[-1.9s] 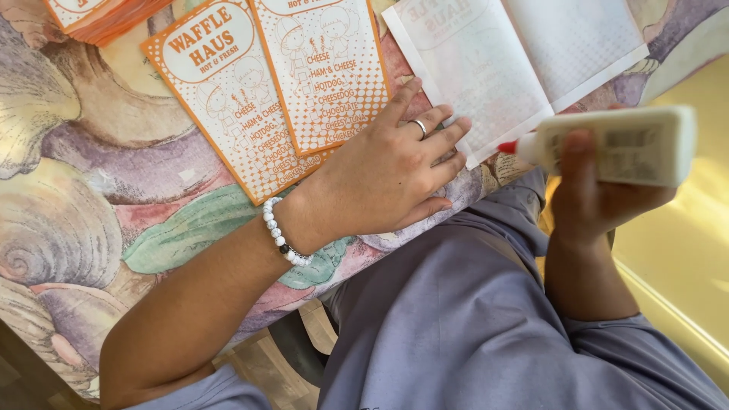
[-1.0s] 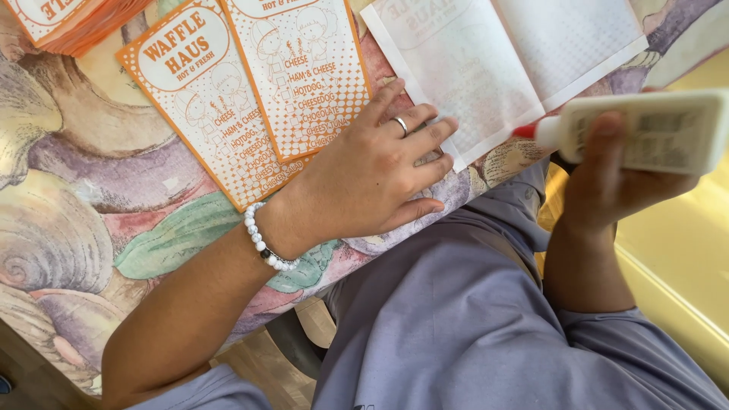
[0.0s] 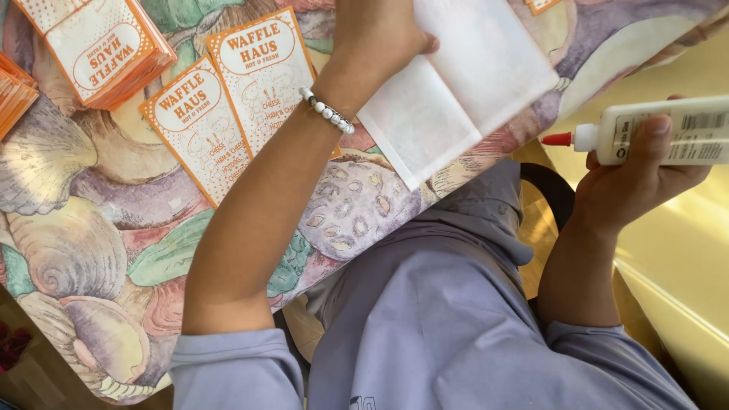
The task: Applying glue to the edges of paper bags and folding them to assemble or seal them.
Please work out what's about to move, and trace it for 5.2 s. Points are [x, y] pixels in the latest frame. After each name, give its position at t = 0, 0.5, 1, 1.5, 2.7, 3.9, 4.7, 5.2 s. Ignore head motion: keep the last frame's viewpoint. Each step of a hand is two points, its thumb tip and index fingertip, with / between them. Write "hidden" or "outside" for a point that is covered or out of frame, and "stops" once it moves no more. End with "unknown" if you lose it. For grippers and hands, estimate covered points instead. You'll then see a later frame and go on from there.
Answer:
white glue bottle with red nozzle: [658, 132] [673, 132] [432, 144] [342, 154] [287, 145] [298, 149] [271, 126] [243, 115]
orange and white Waffle Haus paper bag: [444, 77] [458, 14] [388, 49] [365, 65] [372, 61] [384, 75] stops
left hand: [437, 44]/[409, 3] outside/[381, 4] [341, 83]/[330, 81] [364, 96]/[348, 62] [402, 138]/[412, 93] [399, 163]/[423, 132] stops
right hand: [658, 123]/[692, 121] [654, 116]/[669, 115] [476, 116]/[499, 104] [470, 122]/[514, 102] [471, 121]/[519, 109] [491, 116]/[520, 107] [545, 81]/[585, 74] [564, 49]/[590, 56]

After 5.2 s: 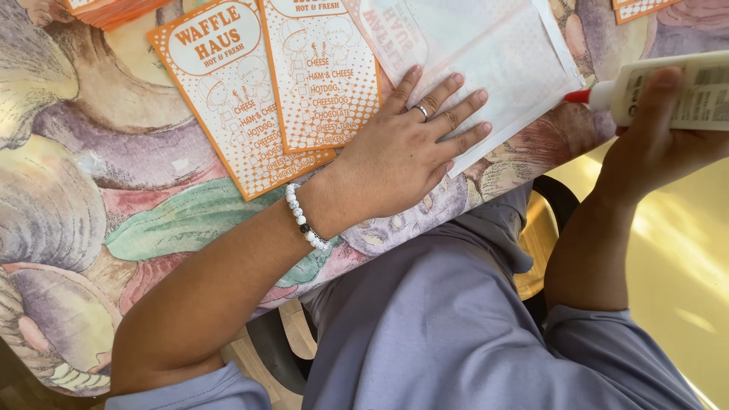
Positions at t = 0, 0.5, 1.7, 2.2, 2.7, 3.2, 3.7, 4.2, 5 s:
white glue bottle with red nozzle: [674, 92] [690, 82] outside outside stops
orange and white Waffle Haus paper bag: [462, 59] [461, 58] [483, 88] [488, 91] [488, 94] [516, 156] [512, 158] [508, 158] [523, 117]
left hand: [454, 160]/[489, 128] [453, 161]/[488, 128] [463, 179]/[487, 154] [459, 172]/[455, 176] [453, 169]/[452, 174] [510, 150]/[526, 134] [490, 179]/[510, 155] [494, 177]/[509, 150] [486, 95]/[490, 65]
right hand: [667, 68]/[685, 80] [675, 65]/[690, 81] outside unknown

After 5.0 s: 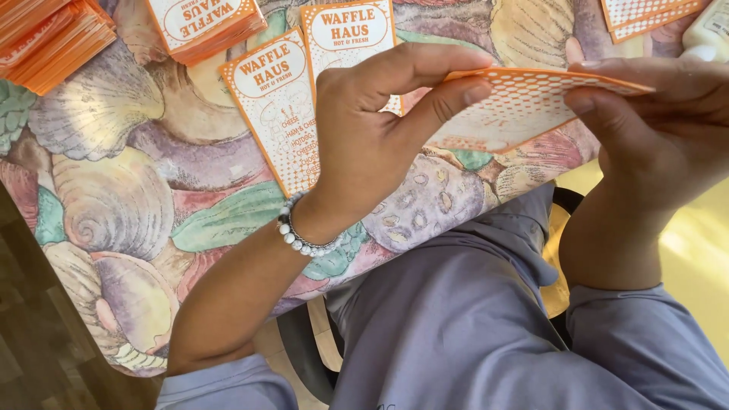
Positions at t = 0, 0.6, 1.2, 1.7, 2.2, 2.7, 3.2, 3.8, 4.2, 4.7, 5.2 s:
orange and white Waffle Haus paper bag: [518, 108] [511, 111] [498, 109] [478, 86] [486, 128] [534, 89] [539, 95] [540, 101] [506, 118] [515, 115] [528, 121]
left hand: [482, 84]/[483, 62] [476, 79]/[474, 69] [470, 72]/[454, 69] [431, 46]/[414, 51] [484, 89]/[476, 63] [448, 47]/[439, 39] [441, 51]/[441, 44] [446, 67]/[443, 72] [471, 160]/[465, 108] [470, 177]/[454, 122] [494, 198]/[487, 147]
right hand: [567, 84]/[603, 58] [584, 73]/[627, 44] [576, 61]/outside [552, 43]/[582, 8] [528, 130]/[572, 8] [641, 53]/[663, 45] [667, 46]/[672, 35] [620, 26]/[640, 21] [540, 70]/[507, 65] [585, 52]/[545, 42] [540, 192]/[620, 124]

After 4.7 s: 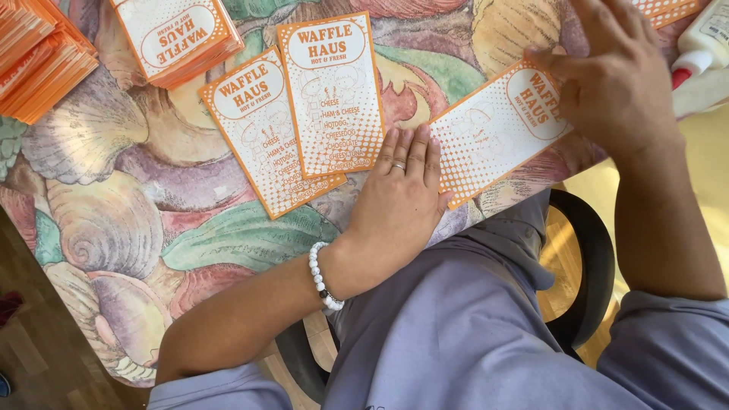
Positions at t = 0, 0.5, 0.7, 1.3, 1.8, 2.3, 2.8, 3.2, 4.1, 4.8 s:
orange and white Waffle Haus paper bag: [499, 130] [508, 140] [515, 134] outside [668, 16] stops
orange and white Waffle Haus paper bag: [331, 96] [331, 96] [331, 96] [331, 97] [328, 99] [341, 93] [427, 71] [485, 50] [493, 54] [465, 54]
left hand: [453, 194]/[436, 139] [473, 219]/[467, 168] [474, 229]/[483, 182] [386, 162]/[382, 124] [346, 165]/[365, 124] [337, 176]/[331, 145] [419, 151]/[422, 133] [511, 121]/[538, 96] [514, 146]/[528, 98] [440, 172]/[437, 141]
right hand: [569, 65]/[528, 55] [525, 209]/[606, 140] [539, 160]/[635, 95] outside [508, 67]/outside [382, 184]/[402, 109] [499, 102]/[536, 52] [530, 88]/[576, 35] [522, 104]/[527, 43] [577, 61]/[591, 0]

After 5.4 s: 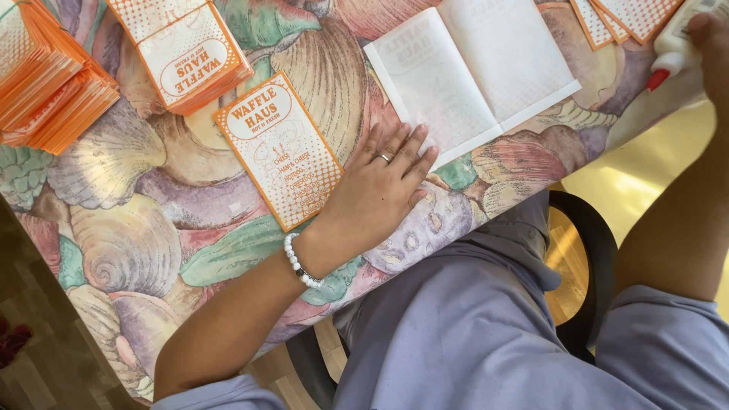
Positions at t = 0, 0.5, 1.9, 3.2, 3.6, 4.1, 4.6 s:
white glue bottle with red nozzle: [690, 28] hidden [516, 128] [527, 127] [513, 132] [536, 124] [574, 114]
orange and white Waffle Haus paper bag: [469, 71] [464, 69] [453, 79] [457, 85] [458, 86] [462, 87] [465, 88]
left hand: [425, 191]/[436, 151] [401, 182]/[423, 155] [396, 175]/[416, 162] [398, 177]/[416, 159] [396, 176]/[416, 160] stops

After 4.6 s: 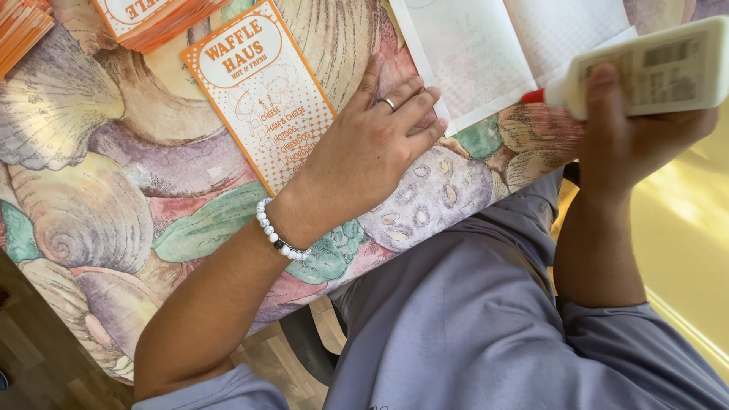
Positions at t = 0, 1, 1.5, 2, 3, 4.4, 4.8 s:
white glue bottle with red nozzle: [645, 73] [710, 64] outside outside [563, 114] [527, 136] [579, 113]
orange and white Waffle Haus paper bag: [513, 32] [518, 31] [520, 9] outside [481, 27] [465, 42] [466, 41]
left hand: [412, 138]/[441, 121] [442, 119]/[448, 112] unknown
right hand: [603, 73]/[687, 79] [698, 47]/outside outside outside [525, 109]/[558, 107] [492, 141]/[568, 146] [537, 102]/[583, 106]

